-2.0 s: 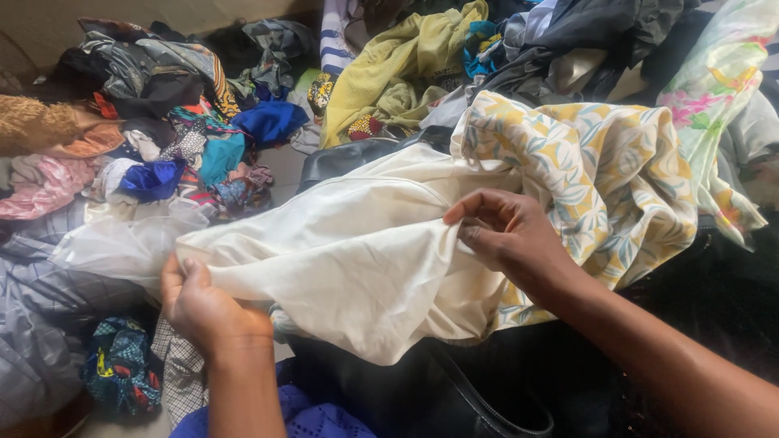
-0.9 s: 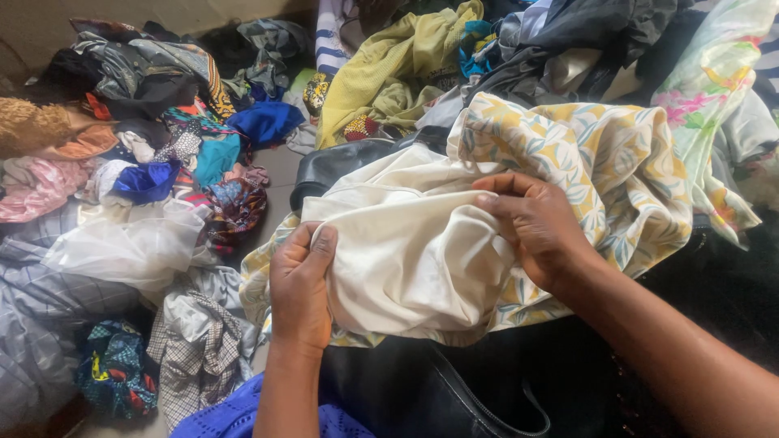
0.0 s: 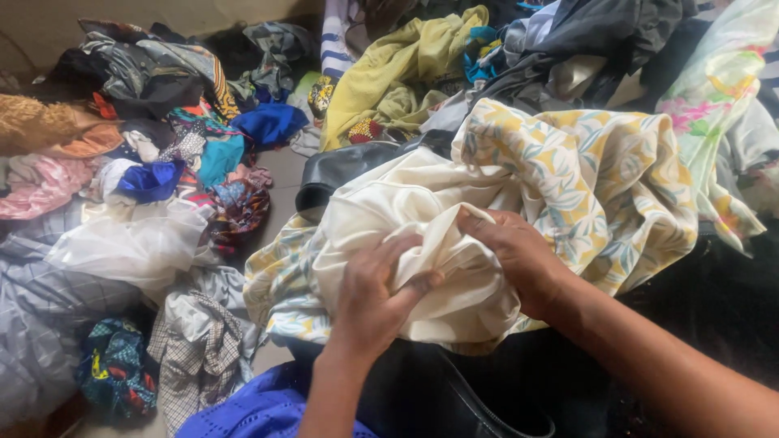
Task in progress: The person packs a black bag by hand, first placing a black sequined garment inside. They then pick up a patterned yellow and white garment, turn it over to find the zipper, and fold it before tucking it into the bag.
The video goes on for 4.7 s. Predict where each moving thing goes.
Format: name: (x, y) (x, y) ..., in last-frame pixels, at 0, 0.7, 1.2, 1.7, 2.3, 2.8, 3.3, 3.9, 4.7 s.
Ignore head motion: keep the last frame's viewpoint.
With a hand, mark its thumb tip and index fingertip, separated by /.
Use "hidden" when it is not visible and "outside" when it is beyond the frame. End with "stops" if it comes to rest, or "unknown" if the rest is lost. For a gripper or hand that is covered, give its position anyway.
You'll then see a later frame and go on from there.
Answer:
left hand: (442, 276)/(421, 238) (450, 252)/(455, 267) (389, 232)/(380, 217) (342, 260)/(317, 235) (352, 241)/(334, 225) (347, 235)/(317, 217) (376, 247)/(351, 202) (313, 250)/(326, 243) (409, 255)/(407, 236)
right hand: (459, 213)/(437, 228) (465, 250)/(454, 260) (517, 184)/(496, 179) (516, 167)/(527, 150) (457, 274)/(439, 247) (477, 266)/(464, 254) (546, 170)/(556, 117) (544, 189)/(514, 171) (463, 254)/(441, 209)

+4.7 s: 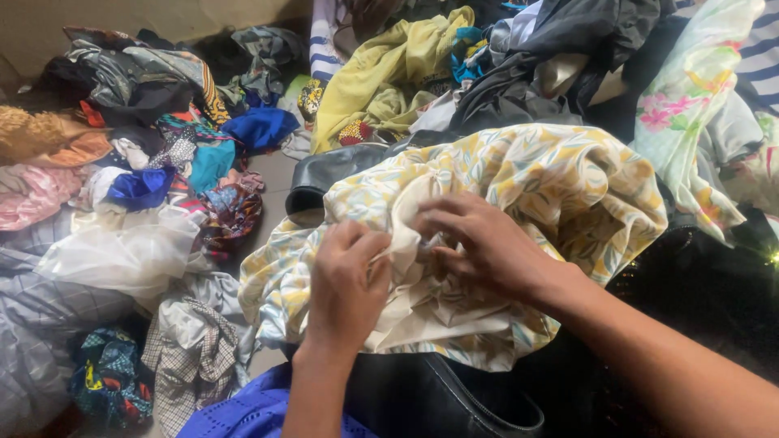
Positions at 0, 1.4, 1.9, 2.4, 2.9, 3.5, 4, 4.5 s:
left hand: (387, 259)/(384, 240) (413, 238)/(402, 234) (408, 247)/(407, 236) (389, 236)/(385, 223) (396, 233)/(390, 227) (401, 236)/(394, 236) stops
right hand: (439, 256)/(415, 213) (415, 274)/(414, 242) (401, 330)/(396, 323) (419, 256)/(419, 229) (411, 263)/(404, 233) (424, 264)/(433, 253) (425, 255)/(423, 250) (425, 256)/(420, 238)

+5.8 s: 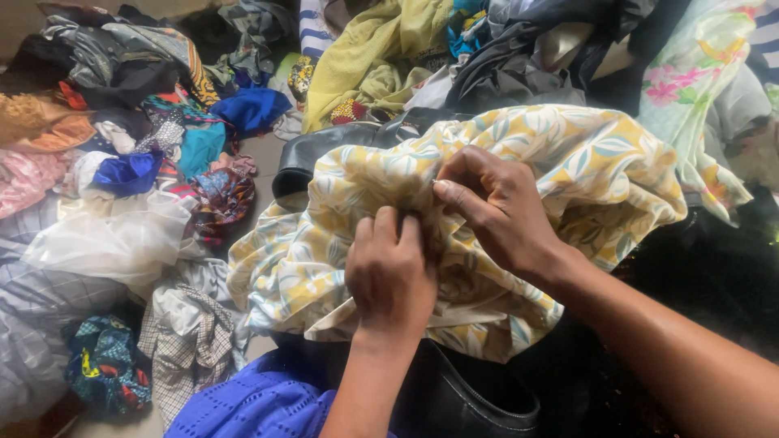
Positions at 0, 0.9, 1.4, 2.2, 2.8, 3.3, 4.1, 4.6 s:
yellow and white leaf-patterned garment: (456, 225) (451, 214) (449, 201) (448, 199) (451, 196) (452, 210) (440, 206) (435, 197)
left hand: (419, 243)/(414, 222) (504, 306)/(497, 280) (393, 190)/(388, 206) (401, 201)/(395, 217) (401, 202)/(398, 211) (316, 163)/(321, 171) (403, 235)/(394, 209) (371, 214)/(377, 196)
right hand: (442, 186)/(444, 189) (472, 143)/(480, 146) (414, 233)/(405, 217) (413, 246)/(417, 227) (407, 257)/(423, 244) (376, 393)/(394, 364) (416, 227)/(411, 237) (398, 235)/(402, 195)

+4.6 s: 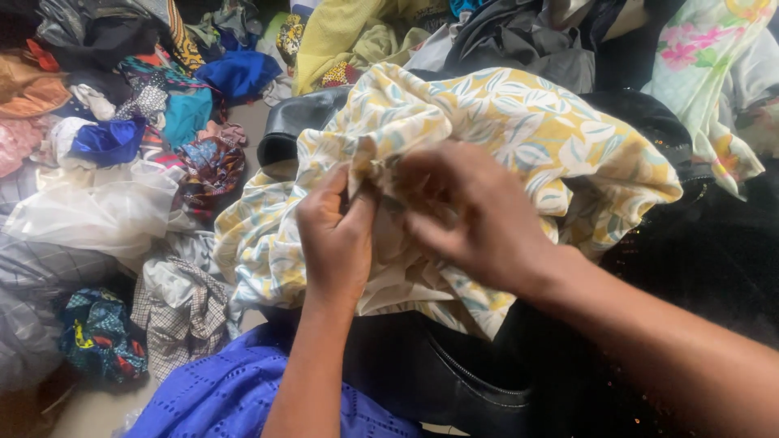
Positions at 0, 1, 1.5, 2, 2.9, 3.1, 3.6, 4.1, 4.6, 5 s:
yellow and white leaf-patterned garment: (444, 164) (423, 173) (423, 178) (413, 174) (409, 178) stops
left hand: (376, 185)/(382, 165) (204, 205)/(185, 192) (210, 202)/(192, 187) (182, 217)/(163, 207) (178, 220)/(147, 216) (167, 228)/(143, 221) (167, 222)/(146, 215) (166, 223)/(141, 215) (176, 221)/(143, 211) (178, 222)/(148, 209)
right hand: (406, 204)/(410, 162) (541, 89)/(535, 89) (425, 242)/(418, 240) (459, 244)/(472, 240) (501, 223)/(532, 202) (537, 240)/(557, 219) (474, 213)/(478, 190) (500, 143)/(489, 139) (473, 173)/(452, 167) (475, 270)/(460, 238)

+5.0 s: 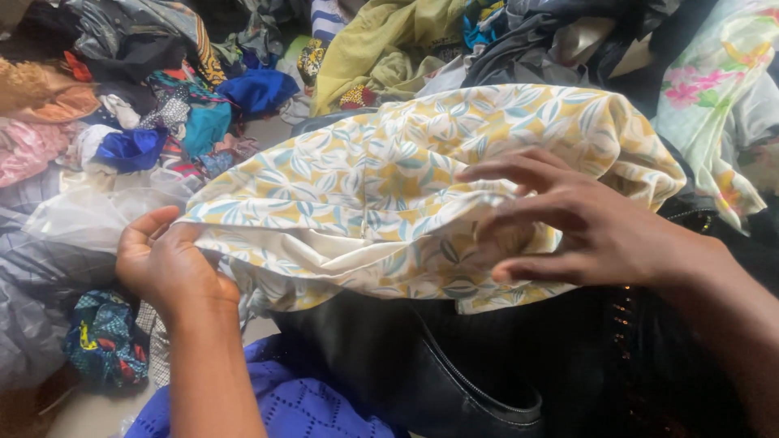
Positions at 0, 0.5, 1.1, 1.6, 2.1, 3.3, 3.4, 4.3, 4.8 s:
yellow and white leaf-patterned garment: (426, 195) (422, 198) (430, 187) (409, 160) (329, 56) (411, 197) (416, 201) (340, 74) outside
left hand: (197, 223)/(169, 209) (197, 228)/(176, 209) (210, 214)/(226, 205) (159, 120)/(153, 105) outside (363, 235)/(356, 236) (375, 233)/(371, 230) (222, 61)/(207, 49) outside
right hand: (498, 289)/(482, 256) (530, 160)/(542, 156) (525, 95)/(556, 95) outside outside (490, 194)/(495, 194) (486, 193)/(483, 194) outside outside

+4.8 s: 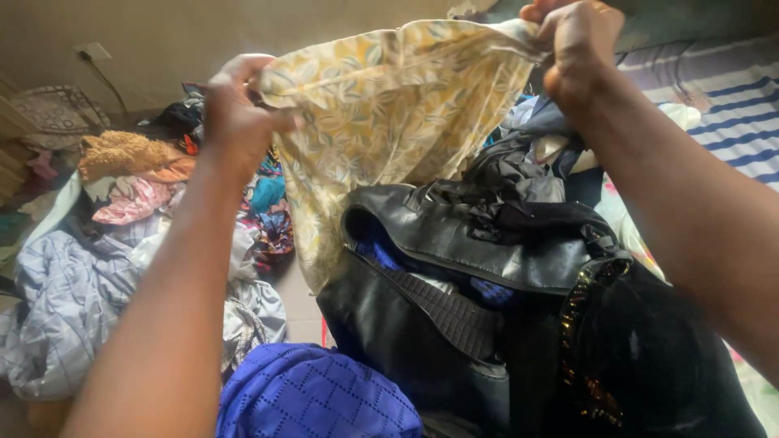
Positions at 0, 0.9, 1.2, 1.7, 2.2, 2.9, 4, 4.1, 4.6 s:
yellow and white leaf-patterned garment: (383, 122) (432, 267) (426, 264) (429, 251) (426, 254) (427, 265) (427, 258) (428, 255) (443, 250)
left hand: (299, 119)/(287, 74) (355, 379)/(363, 372) (368, 383)/(370, 371) (377, 350)/(382, 339) (375, 349)/(372, 341) (363, 398)/(365, 378) (371, 325)/(372, 310) (362, 315)/(371, 302) (324, 315)/(323, 299)
right hand: (538, 39)/(538, 14) (558, 298)/(555, 300) (503, 320)/(494, 301) (487, 320)/(463, 293) (496, 314)/(493, 307) (491, 307)/(484, 300) (510, 294)/(505, 272) (517, 300)/(504, 275) (593, 264)/(578, 242)

